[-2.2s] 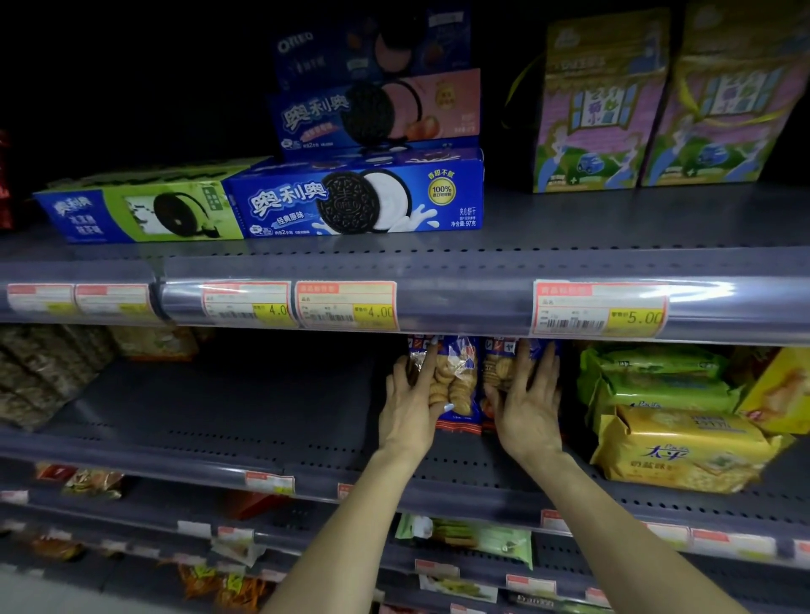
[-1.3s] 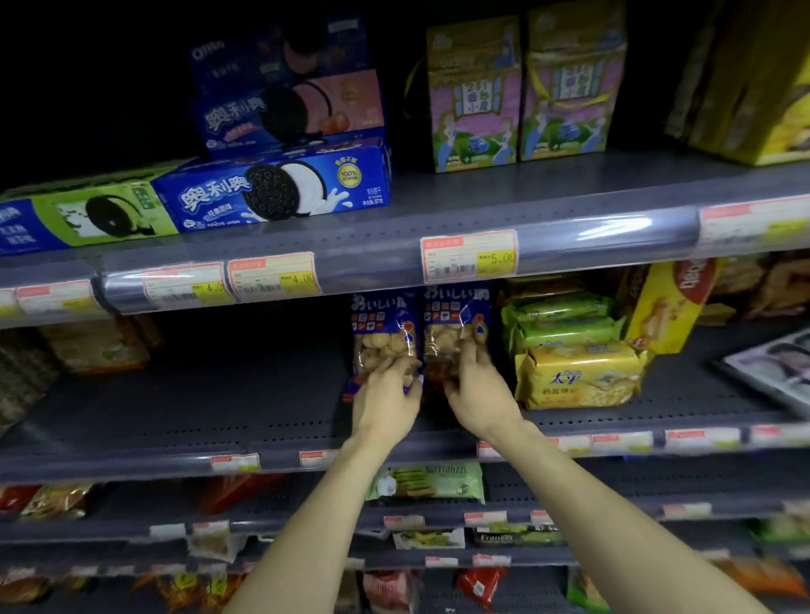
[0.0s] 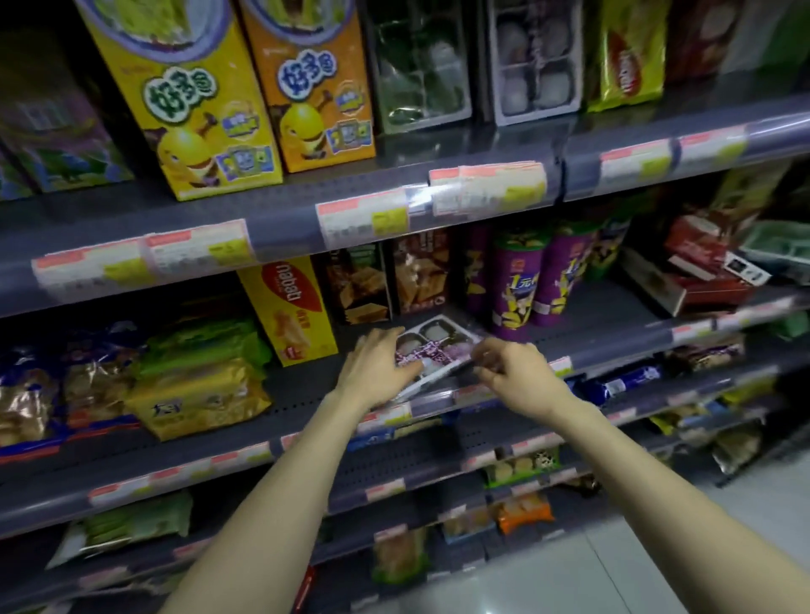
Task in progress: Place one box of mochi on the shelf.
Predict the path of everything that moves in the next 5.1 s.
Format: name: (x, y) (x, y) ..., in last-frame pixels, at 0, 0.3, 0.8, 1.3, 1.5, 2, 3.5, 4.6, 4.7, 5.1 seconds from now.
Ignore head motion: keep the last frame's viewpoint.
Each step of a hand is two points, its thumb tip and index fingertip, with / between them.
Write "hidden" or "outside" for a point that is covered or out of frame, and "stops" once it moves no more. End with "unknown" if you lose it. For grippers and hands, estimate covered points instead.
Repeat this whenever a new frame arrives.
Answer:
purple tray of mochi: (430, 353) (430, 356) (435, 351) (533, 362) (577, 359) (676, 304) (541, 40) (532, 42) (538, 39) (569, 27)
left hand: (424, 361)/(400, 325) (452, 362)/(429, 329) (456, 346)/(420, 328) (544, 337)/(508, 328) (592, 334)/(542, 331) (701, 268)/(619, 275) (553, 144)/(521, 158) (555, 143)/(520, 157) (556, 143)/(521, 157) (562, 142)/(518, 155)
right hand: (475, 366)/(470, 353) (543, 338)/(537, 327) (568, 307)/(565, 309) (616, 313)/(603, 310) (617, 310)/(606, 307) (636, 310)/(620, 305) (562, 27)/(548, 29) (565, 27)/(575, 1) (572, 24)/outside (619, 16)/outside

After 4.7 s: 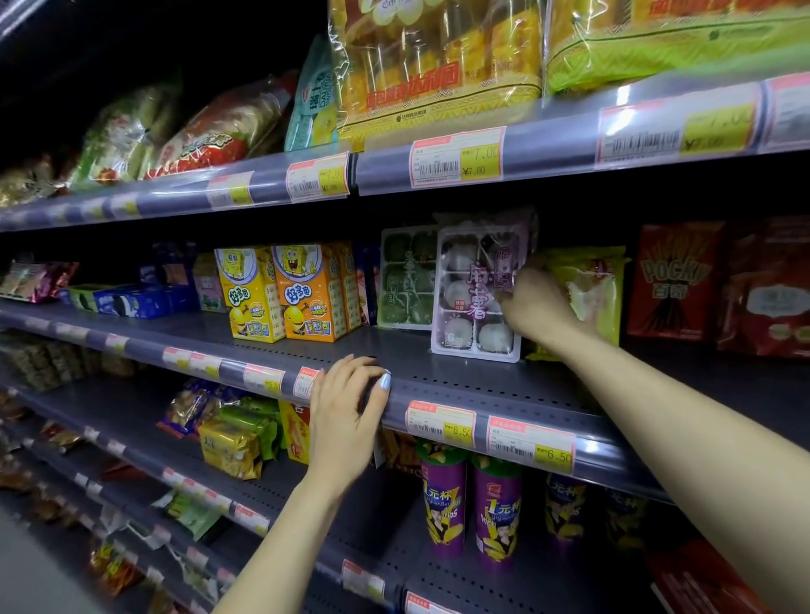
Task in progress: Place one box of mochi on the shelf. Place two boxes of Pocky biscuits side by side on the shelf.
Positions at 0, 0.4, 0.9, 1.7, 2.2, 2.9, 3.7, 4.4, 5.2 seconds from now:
red Pejoy biscuit box: (702, 580) (702, 580) (702, 580) (736, 589) (719, 577) (692, 585) (707, 601) (669, 568) outside
white Pocky box: hidden hidden hidden outside outside outside outside (795, 597) outside
left hand: (381, 377)/(386, 376) (381, 378)/(386, 374) (423, 460)/(415, 437) (697, 574)/(655, 550) (685, 578)/(656, 564) (670, 611)/(653, 581) outside/(655, 587) outside/(633, 572) outside
right hand: (495, 287)/(539, 257) (509, 292)/(532, 264) (551, 433)/(548, 424) outside outside outside outside outside outside

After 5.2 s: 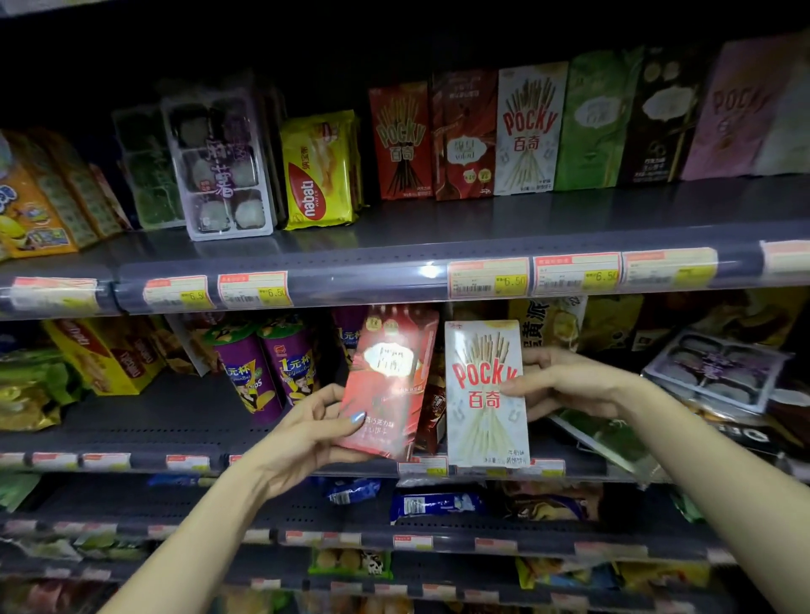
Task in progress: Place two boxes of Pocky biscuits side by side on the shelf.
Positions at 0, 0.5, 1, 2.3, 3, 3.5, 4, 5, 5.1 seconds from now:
red Pejoy biscuit box: (387, 382) (363, 397) (365, 348) (468, 144) stops
white Pocky box: (486, 394) (503, 416) (506, 338) (544, 143) (530, 136) stops
left hand: (369, 434)/(366, 406) (325, 468)/(353, 403) (320, 402)/(343, 348) (459, 171)/(436, 157) (453, 169)/(440, 152) (460, 157)/(444, 140) (464, 157)/(443, 144) stops
right hand: (501, 396)/(485, 377) (526, 413)/(492, 392) (549, 347)/(500, 317) (557, 144)/(561, 129) (541, 131)/(545, 118) (540, 130)/(556, 109) (548, 124)/(555, 119) (550, 117)/(559, 123) (551, 117)/(560, 123)

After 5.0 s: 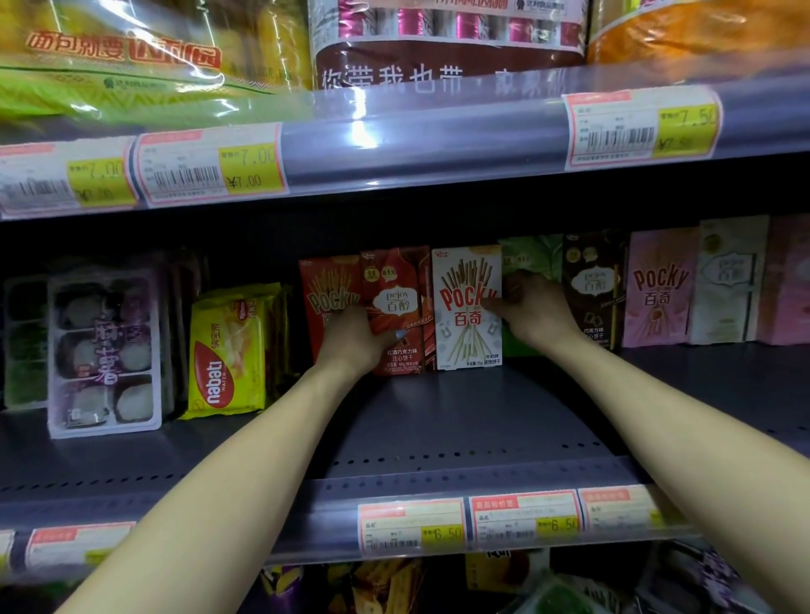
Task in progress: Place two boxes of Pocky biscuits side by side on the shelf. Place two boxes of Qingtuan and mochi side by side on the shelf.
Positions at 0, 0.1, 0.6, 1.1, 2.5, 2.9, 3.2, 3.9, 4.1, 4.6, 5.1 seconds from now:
purple tray of mochi: (702, 582) (702, 582) (702, 582) (702, 582) (703, 575) (698, 571) (705, 600) outside outside outside outside
left hand: (404, 330)/(382, 309) (405, 329)/(378, 310) (405, 330)/(382, 310) (389, 416)/(371, 374) outside outside outside outside outside unknown
right hand: (482, 294)/(493, 297) (483, 295)/(494, 297) (491, 303)/(514, 293) (505, 366)/(519, 361) (720, 593)/(788, 584) (717, 582)/(720, 563) (734, 612)/(709, 595) outside outside outside outside/(67, 592)

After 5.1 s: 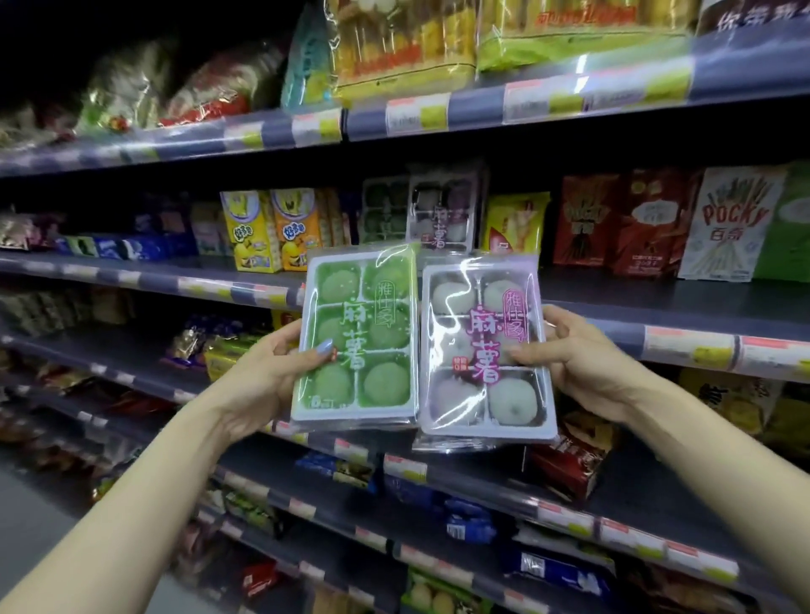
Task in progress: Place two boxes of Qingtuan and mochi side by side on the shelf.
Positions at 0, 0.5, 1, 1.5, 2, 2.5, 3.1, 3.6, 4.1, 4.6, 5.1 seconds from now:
green tray of qingtuan: (358, 334) (359, 238) (355, 224) (374, 235) (381, 226) (381, 226) (381, 226) (382, 226) (378, 226) stops
purple tray of mochi: (485, 347) (459, 247) (444, 225) (437, 230) (437, 227) (434, 227) (423, 227) (425, 228) stops
left hand: (341, 356)/(348, 326) (339, 257)/(341, 233) (341, 237)/(338, 216) (367, 237)/(355, 223) (374, 227)/(367, 215) (372, 228)/(362, 216) (370, 229)/(365, 221) (372, 233)/(363, 222) (371, 242)/(364, 229) (380, 252)/(384, 239) (530, 379)/(535, 363)
right hand: (509, 359)/(498, 321) (474, 254)/(481, 229) (453, 229)/(469, 208) (446, 235)/(466, 211) (448, 228)/(472, 206) (445, 231)/(455, 221) (435, 227)/(444, 217) (437, 226)/(452, 218) (440, 231)/(461, 226) (450, 250)/(469, 244) (570, 374)/(575, 363)

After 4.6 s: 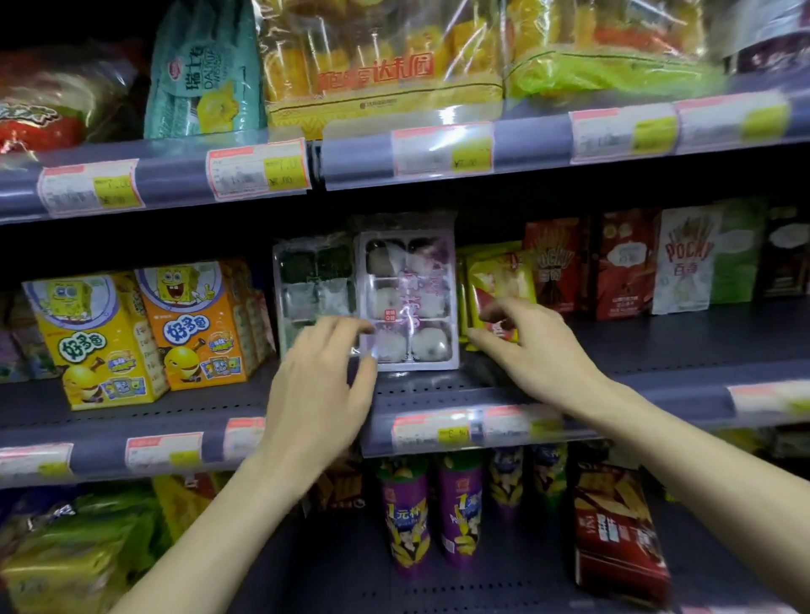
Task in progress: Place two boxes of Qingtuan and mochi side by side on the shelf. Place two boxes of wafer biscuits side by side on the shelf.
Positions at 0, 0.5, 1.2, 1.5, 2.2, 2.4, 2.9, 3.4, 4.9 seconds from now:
left hand: (371, 347)/(368, 325) (657, 498)/(642, 467) outside/(793, 508) outside/(792, 502) outside/(770, 526) outside/(809, 535) outside outside outside
right hand: (465, 327)/(478, 314) (698, 475)/(686, 454) outside outside outside outside outside outside outside

